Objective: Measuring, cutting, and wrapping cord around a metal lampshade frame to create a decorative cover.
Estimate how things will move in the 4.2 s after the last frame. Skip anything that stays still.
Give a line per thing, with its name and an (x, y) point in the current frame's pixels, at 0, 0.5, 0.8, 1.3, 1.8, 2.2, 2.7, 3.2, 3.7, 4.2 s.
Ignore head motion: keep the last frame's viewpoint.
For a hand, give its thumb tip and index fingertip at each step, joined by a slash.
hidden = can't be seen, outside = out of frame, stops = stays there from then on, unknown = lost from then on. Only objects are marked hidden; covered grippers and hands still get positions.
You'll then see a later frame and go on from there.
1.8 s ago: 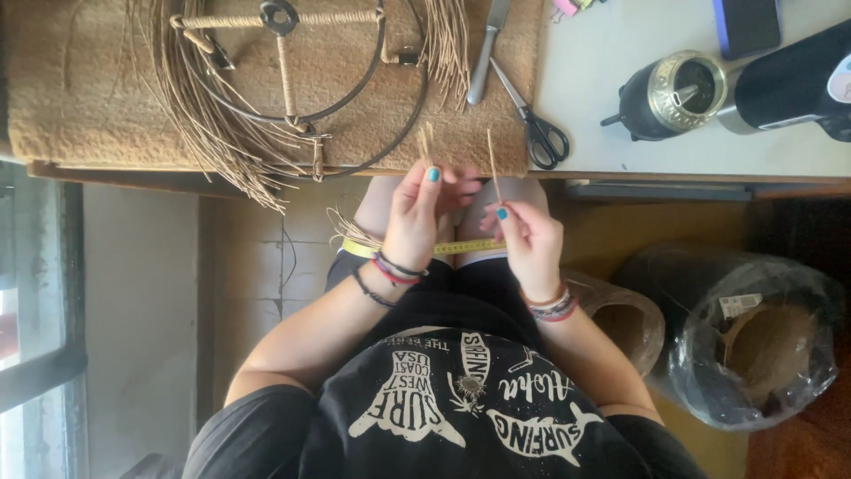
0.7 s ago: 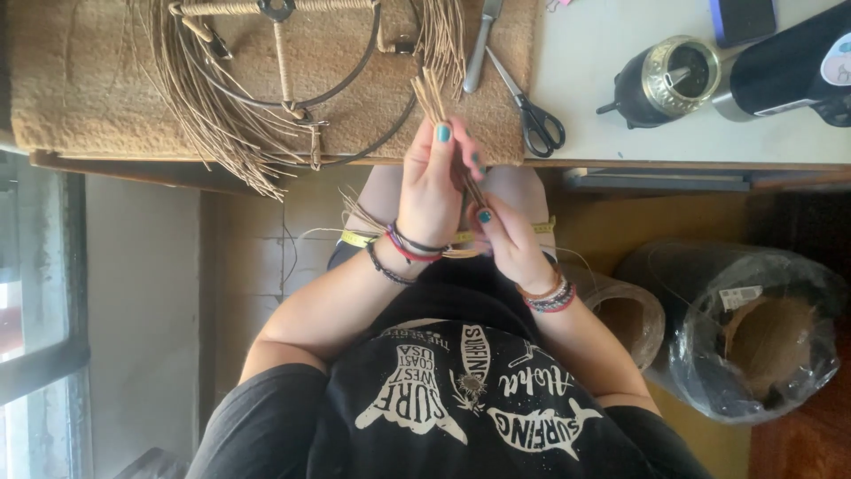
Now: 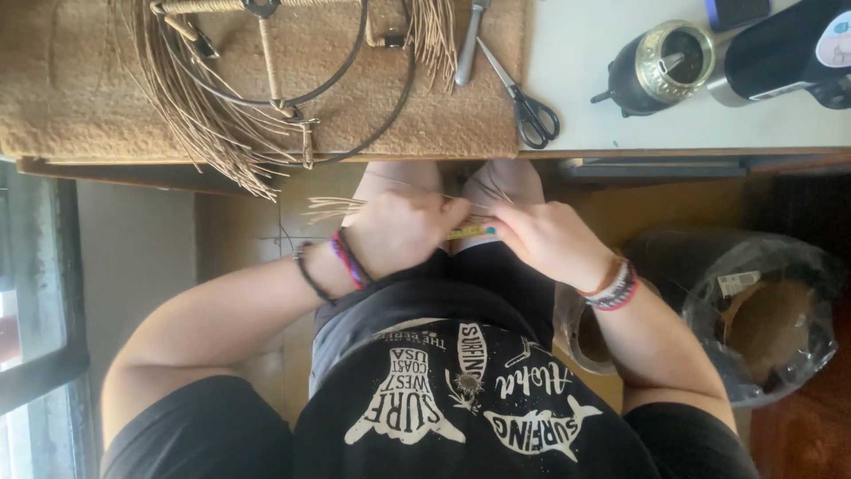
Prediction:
small bunch of tan cords: (459, 204) (427, 214) (469, 228) (463, 229) (396, 218) (468, 225) (455, 223) (460, 203) (435, 184) (452, 198)
single tan cord strand: hidden hidden hidden hidden hidden hidden hidden hidden (490, 177) (513, 178)
black-handled scissors: (523, 102) (523, 102) (523, 102) (523, 102) (523, 102) (523, 102) (523, 102) (530, 107) (509, 238) (485, 211)
left hand: (455, 209)/(451, 211) (332, 203)/(337, 200) (452, 256)/(468, 186) (416, 235)/(403, 234) (477, 265)/(492, 194) (444, 227)/(434, 231) (482, 254)/(472, 233) (458, 220)/(455, 221) (430, 197)/(442, 203) (447, 214)/(456, 221)
right hand: (498, 224)/(493, 218) (560, 229)/(537, 219) (509, 233)/(492, 225) (531, 228)/(513, 226) (509, 236)/(495, 225) (524, 225)/(505, 221) (502, 225)/(482, 218) (539, 143)/(545, 107) (517, 272)/(507, 237) (482, 250)/(481, 216)

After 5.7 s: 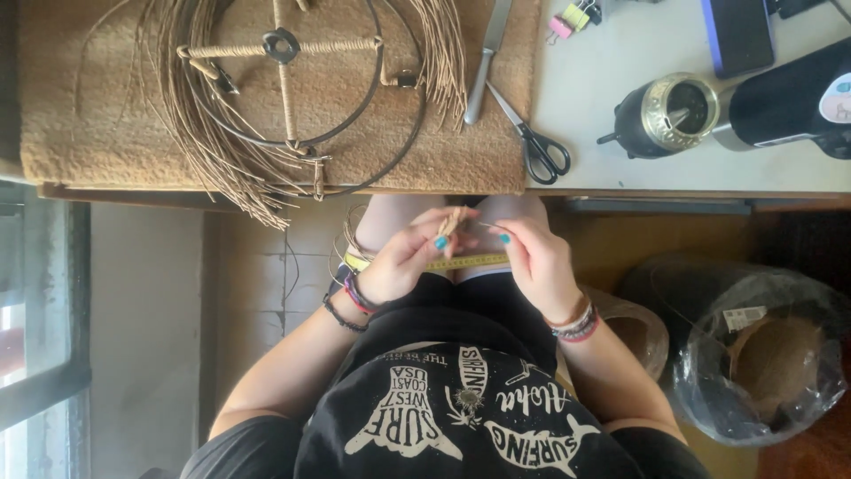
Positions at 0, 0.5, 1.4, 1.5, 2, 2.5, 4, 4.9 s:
small bunch of tan cords: (449, 224) (448, 224) outside outside hidden hidden hidden hidden
single tan cord strand: (489, 228) (584, 248) (519, 143) (512, 130) (474, 69) (481, 207) hidden hidden
yellow measuring tape: (459, 262) (459, 262) (459, 262) (459, 262) (459, 262) (450, 262) outside outside
left hand: (445, 240)/(453, 263) (423, 249)/(428, 242) outside outside outside (421, 261)/(432, 240) (848, 470)/outside outside
right hand: (503, 234)/(491, 224) (494, 216)/(490, 213) (465, 82)/(455, 83) (453, 69)/(449, 72) (458, 109)/(486, 55) (493, 227)/(473, 213) (787, 471)/(804, 454) (734, 468)/(736, 456)

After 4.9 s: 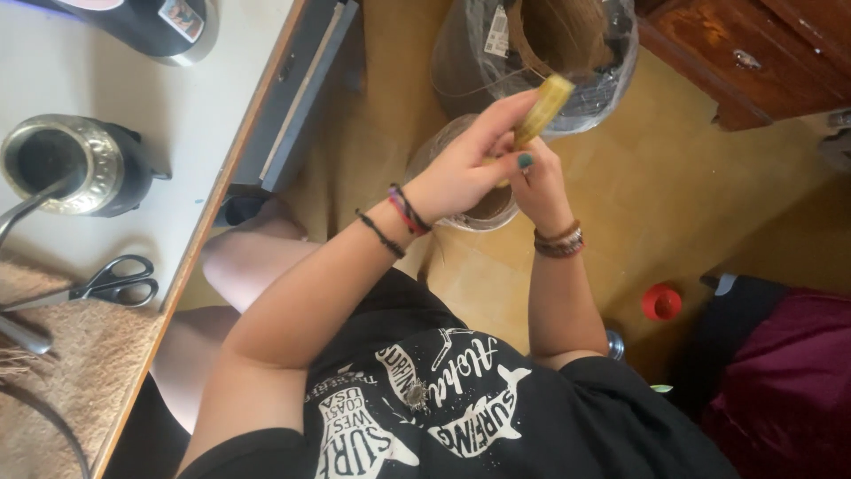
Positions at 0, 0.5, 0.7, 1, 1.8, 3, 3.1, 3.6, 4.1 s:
yellow measuring tape: (543, 109) (383, 162) (383, 162) hidden hidden hidden hidden hidden hidden
left hand: (524, 166)/(541, 98) (429, 196)/(440, 173) (405, 213)/(418, 192) (237, 280)/(246, 260) outside outside outside outside outside
right hand: (508, 158)/(500, 148) (488, 159)/(496, 139) (466, 146)/(466, 130) (293, 235)/(275, 223) outside outside outside outside outside

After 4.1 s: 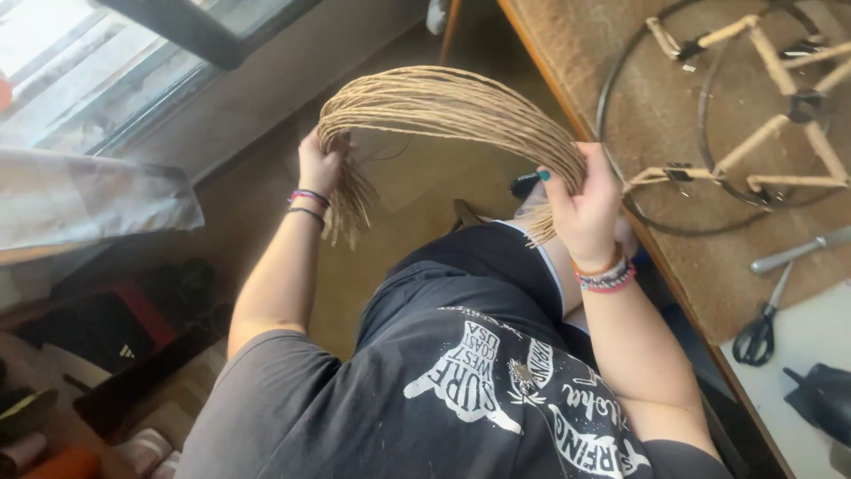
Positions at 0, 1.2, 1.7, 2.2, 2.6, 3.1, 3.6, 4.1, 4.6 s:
large bundle of tan cords: (406, 96) (334, 169) (371, 104) stops
metal lampshade frame with wrapped spokes: (803, 106) (803, 106) (803, 106) (803, 106) outside outside (838, 112) outside outside
left hand: (348, 135)/(347, 137) (341, 247)/(305, 232) (503, 204)/(510, 192) (755, 243)/(808, 220) outside outside (815, 3)/(815, 10) (801, 258)/(830, 270) outside
right hand: (543, 165)/(556, 155) (434, 218)/(439, 183) (504, 213)/(511, 170) (756, 301)/(785, 281) (762, 298)/(814, 283) (816, 279)/outside (802, 259)/(842, 248) (763, 290)/(788, 271) (775, 332)/(803, 324)

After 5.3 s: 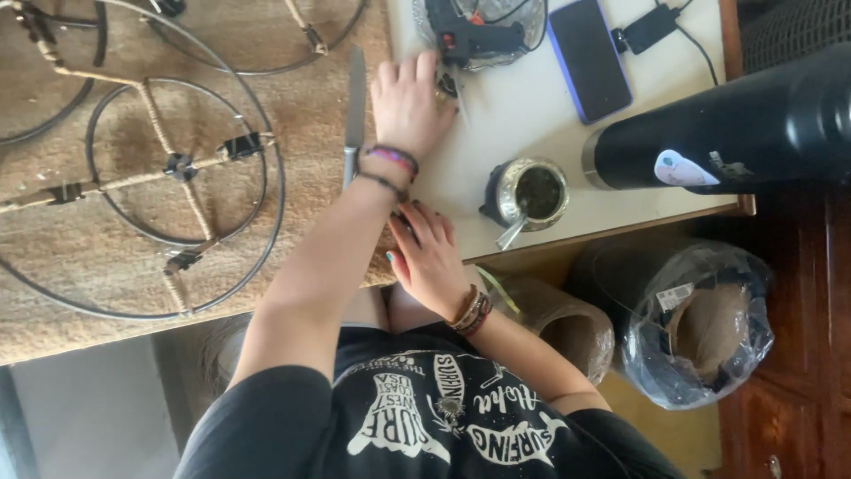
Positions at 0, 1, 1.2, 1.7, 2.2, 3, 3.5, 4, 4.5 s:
wooden desk drawer: hidden hidden hidden (537, 243) (561, 285) (575, 319) (571, 321) (573, 300) (561, 233)
yellow and black pliers: hidden hidden hidden hidden hidden hidden (541, 272) (560, 316) (564, 338)
bunch of colored binder clips: (443, 87) (531, 122) stops
left hand: (445, 103)/(432, 57) (408, 268)/(419, 264) (548, 375)/(565, 348) (526, 366)/(555, 344) (514, 360)/(541, 339) (510, 285)/(527, 272) (517, 263)/(525, 253) (518, 330)/(529, 307) (517, 354)/(519, 335)
right hand: (392, 253)/(391, 216) (477, 315)/(473, 304) (547, 309)/(542, 295) (529, 244)/(526, 251) (547, 286)/(555, 293) (533, 319)/(548, 308) (519, 325)/(554, 313) (543, 328)/(542, 297) (586, 344)/(616, 309)

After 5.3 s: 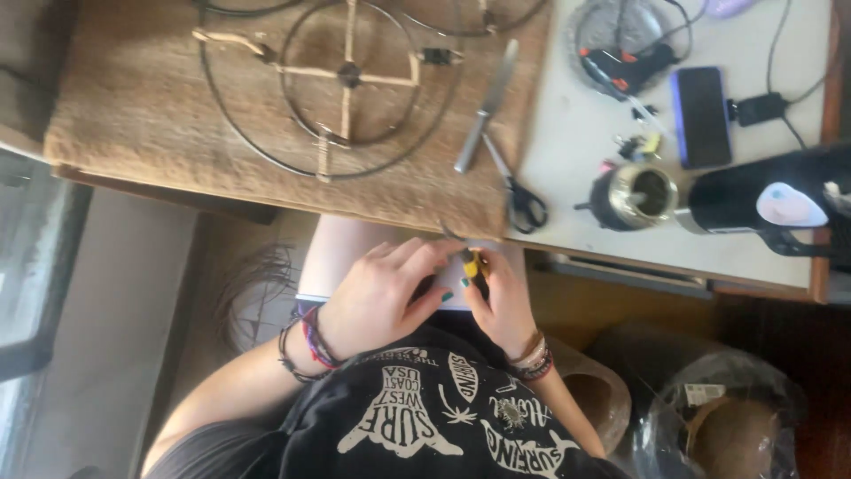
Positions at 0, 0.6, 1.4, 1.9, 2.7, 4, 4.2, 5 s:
metal lampshade frame with wrapped spokes: (348, 76) (348, 76) (365, 60) (381, 54) (398, 45) (332, 65) stops
yellow and black pliers: (471, 263) (480, 149) (463, 132) stops
black binder clip: (326, 136) (326, 136) (370, 143) (333, 130) (630, 149) (508, 109) stops
left hand: (448, 289)/(458, 247) (344, 176)/(347, 170) (353, 162)/(356, 137) (323, 136)/(315, 129) (619, 132)/(620, 135) (345, 170)/(332, 176) (345, 172)/(326, 179) (354, 182)/(341, 176)
right hand: (466, 285)/(473, 256) (471, 189)/(498, 140) (379, 179)/(369, 176) (381, 175)/(372, 169) (467, 163)/(462, 144) (369, 167)/(382, 167) (363, 168)/(374, 166) (337, 134)/(345, 138)

